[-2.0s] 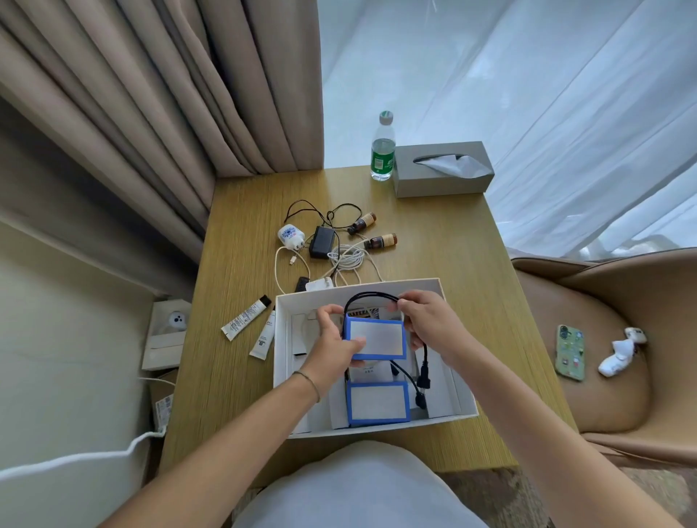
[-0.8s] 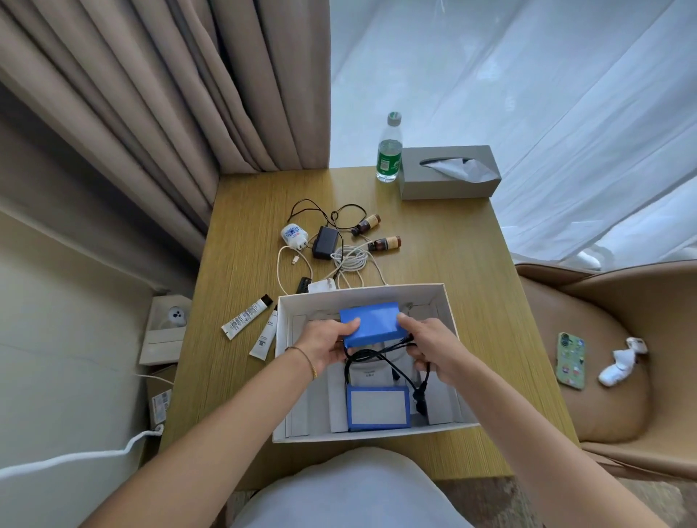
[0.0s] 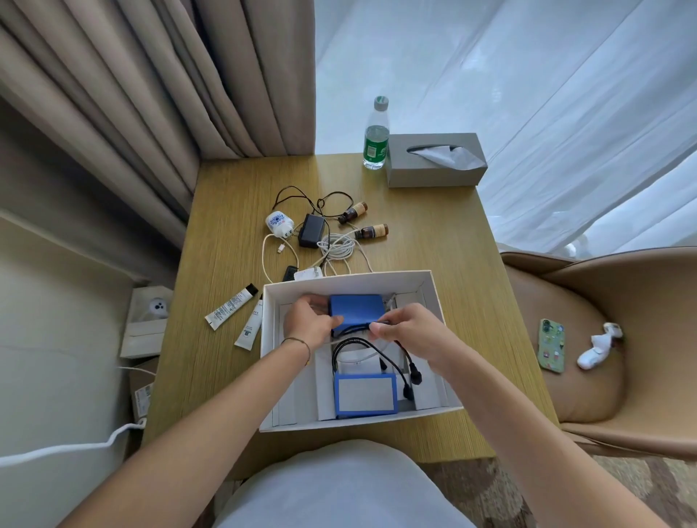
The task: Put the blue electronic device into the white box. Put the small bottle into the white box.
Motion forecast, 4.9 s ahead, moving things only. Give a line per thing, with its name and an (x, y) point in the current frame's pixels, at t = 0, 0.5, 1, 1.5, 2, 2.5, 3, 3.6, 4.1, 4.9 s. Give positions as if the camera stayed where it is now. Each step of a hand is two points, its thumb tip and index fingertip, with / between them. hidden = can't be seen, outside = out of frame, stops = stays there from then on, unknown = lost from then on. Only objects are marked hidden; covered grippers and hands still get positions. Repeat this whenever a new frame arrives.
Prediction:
small amber bottle: (372, 232) (372, 232) (372, 232) (372, 232) (372, 232) (371, 232) (389, 208) (401, 207) (393, 233) (325, 351)
small amber bottle: (353, 212) (353, 212) (353, 212) (353, 212) (353, 212) (353, 212) (358, 209) (362, 207) (353, 199) (290, 312)
left hand: (343, 317)/(329, 306) (331, 314)/(330, 308) (365, 364)/(366, 364) (353, 302)/(359, 300) (336, 222)/(345, 218) (341, 219)/(349, 216) (352, 205)/(356, 197) (364, 206)/(364, 194) (350, 208)/(345, 196) (294, 304)/(295, 294)
right hand: (368, 325)/(367, 337) (385, 324)/(379, 334) (391, 351)/(382, 349) (389, 289)/(378, 288) (389, 217)/(378, 215) (377, 233)/(371, 227) (381, 214)/(381, 205) (392, 214)/(392, 205) (386, 233)/(382, 232) (319, 340)/(325, 335)

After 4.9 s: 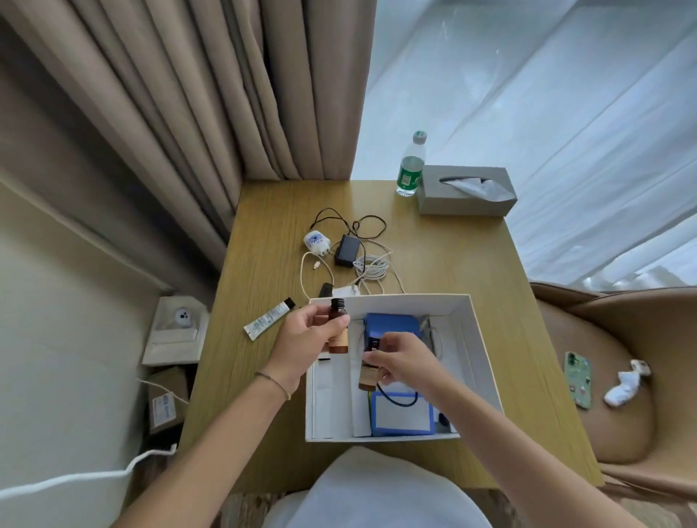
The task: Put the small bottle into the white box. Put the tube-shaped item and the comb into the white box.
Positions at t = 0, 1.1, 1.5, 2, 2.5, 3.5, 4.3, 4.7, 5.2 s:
small amber bottle: (370, 367) (339, 418) (347, 416) (347, 416) (347, 416) hidden hidden hidden hidden
small amber bottle: (338, 327) (320, 346) (348, 350) (343, 409) (339, 416) stops
white tube with black cap: (269, 319) (269, 319) (269, 319) (269, 319) (269, 319) (278, 310) (226, 331) (217, 352) (251, 348)
white tube with black cap: (288, 338) (288, 338) (288, 338) (288, 338) (288, 338) (288, 338) (284, 346) (260, 332) (326, 301)
left hand: (345, 318)/(345, 309) (328, 338)/(321, 321) (344, 359)/(346, 344) (355, 397)/(344, 384) (357, 345)/(345, 351) (281, 320)/(273, 308) (232, 330)/(226, 331) (224, 346)/(220, 348) (254, 342)/(253, 339)
right hand: (362, 355)/(368, 351) (339, 393)/(342, 396) (387, 357)/(373, 353) (395, 361)/(379, 354) (379, 339)/(364, 340) (284, 293)/(271, 299) (290, 326)/(293, 323) (272, 323)/(272, 310) (322, 293)/(324, 292)

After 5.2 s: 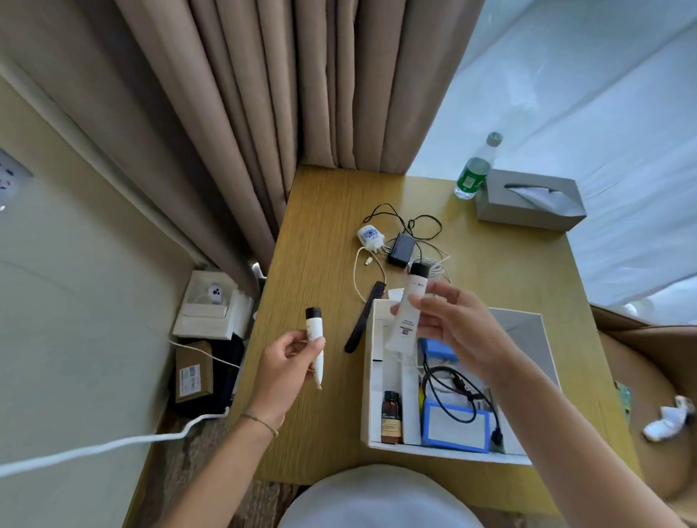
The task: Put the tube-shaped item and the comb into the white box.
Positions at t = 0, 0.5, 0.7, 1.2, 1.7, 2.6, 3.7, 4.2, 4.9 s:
white tube with black cap: (316, 343) (327, 339) (327, 342) (335, 348) (354, 362) (421, 378) (391, 356) (395, 345) (397, 351)
white tube with black cap: (409, 308) (399, 386) (392, 385) (402, 379) (395, 352) (400, 351) hidden hidden hidden
left hand: (320, 338)/(318, 334) (332, 334)/(331, 330) (331, 338)/(332, 334) (340, 345)/(341, 341) (361, 352)/(367, 353) (371, 356)/(369, 343) (375, 371)/(370, 352) (368, 340)/(370, 341) (373, 301)/(361, 300)
right hand: (408, 300)/(403, 297) (398, 404)/(399, 399) (385, 395)/(385, 402) (405, 402)/(399, 400) (393, 366)/(378, 381) (437, 382)/(443, 378) (405, 380)/(396, 371) (408, 356)/(406, 367) (434, 269)/(426, 273)

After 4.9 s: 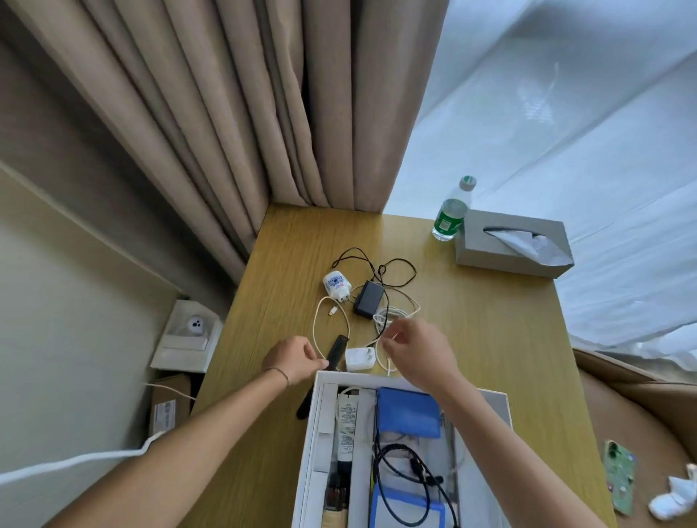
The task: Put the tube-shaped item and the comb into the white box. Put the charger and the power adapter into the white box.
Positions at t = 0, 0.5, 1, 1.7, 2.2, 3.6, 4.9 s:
black comb: (325, 370) (319, 370) (294, 354) (332, 397) (349, 453) (362, 499) (363, 472)
white charger block: (360, 358) (360, 358) (352, 360) (397, 362) (446, 456) (449, 467) (449, 467)
loose white cable: (318, 310) (318, 310) (318, 310) (318, 310) (318, 310) (318, 310) (401, 304)
left hand: (329, 362)/(316, 361) (329, 366)/(316, 368) (304, 345)/(300, 350) (337, 380)/(341, 371) (355, 435)/(346, 381) (388, 438)/(393, 406) (410, 306)/(400, 332)
right hand: (386, 337)/(379, 340) (363, 345)/(355, 345) (355, 356)/(350, 346) (394, 363)/(417, 369) (434, 444)/(443, 426) (447, 399)/(438, 395) (449, 307)/(441, 286)

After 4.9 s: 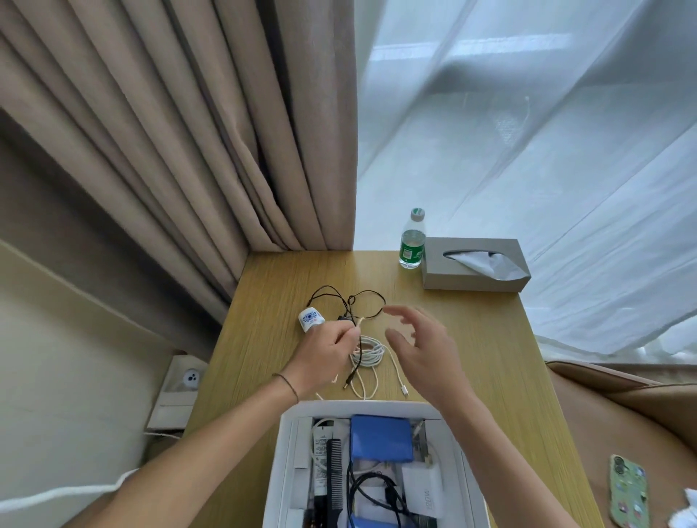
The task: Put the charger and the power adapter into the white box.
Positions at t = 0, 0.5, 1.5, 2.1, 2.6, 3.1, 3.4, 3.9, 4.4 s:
loose white cable: (355, 330) (281, 288) (319, 334) (305, 404) (352, 478) (360, 469) (319, 500) stops
left hand: (357, 329)/(347, 354) (244, 238)/(266, 263) (307, 348)/(293, 383) (273, 351)/(277, 377) (331, 445)/(335, 465) (348, 500)/(341, 471) (335, 439)/(342, 415) (314, 354)/(319, 345) (324, 350)/(331, 344)
right hand: (388, 325)/(381, 308) (281, 311)/(266, 352) (328, 333)/(331, 370) (378, 443)/(374, 463) (361, 466)/(360, 486) (377, 469)/(372, 463) (382, 420)/(370, 418) (377, 343)/(365, 340) (375, 361)/(376, 358)

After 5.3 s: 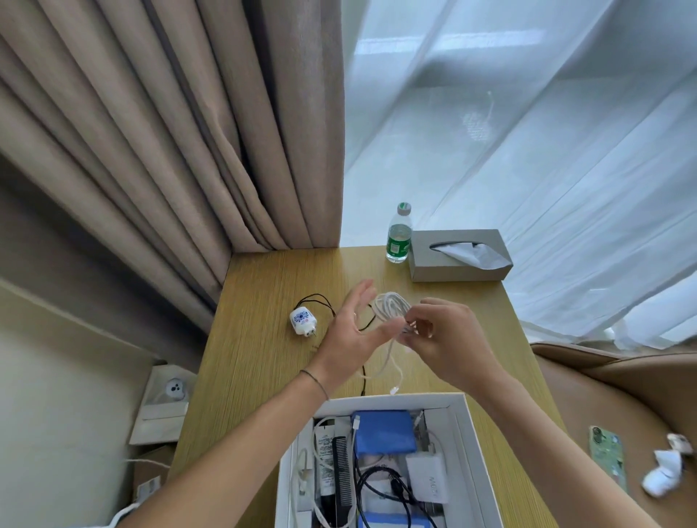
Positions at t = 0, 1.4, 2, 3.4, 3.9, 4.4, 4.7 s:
coiled white cable: (392, 312) (408, 430) (404, 476) hidden (367, 475) stops
white plug adapter with blue print: (303, 321) (303, 321) (303, 321) (302, 320) (307, 321) (290, 332) (280, 349)
left hand: (407, 323)/(377, 282) (443, 471)/(407, 413) (409, 486)/(399, 478) (300, 326)/(286, 328) (311, 315)/(294, 329) (291, 325)/(288, 329) (280, 341)/(279, 341)
right hand: (397, 335)/(404, 335) (431, 394)/(406, 404) (439, 454)/(430, 432) (349, 354)/(340, 350) (337, 354)/(328, 352) (336, 355)/(318, 331) (335, 358)/(322, 334)

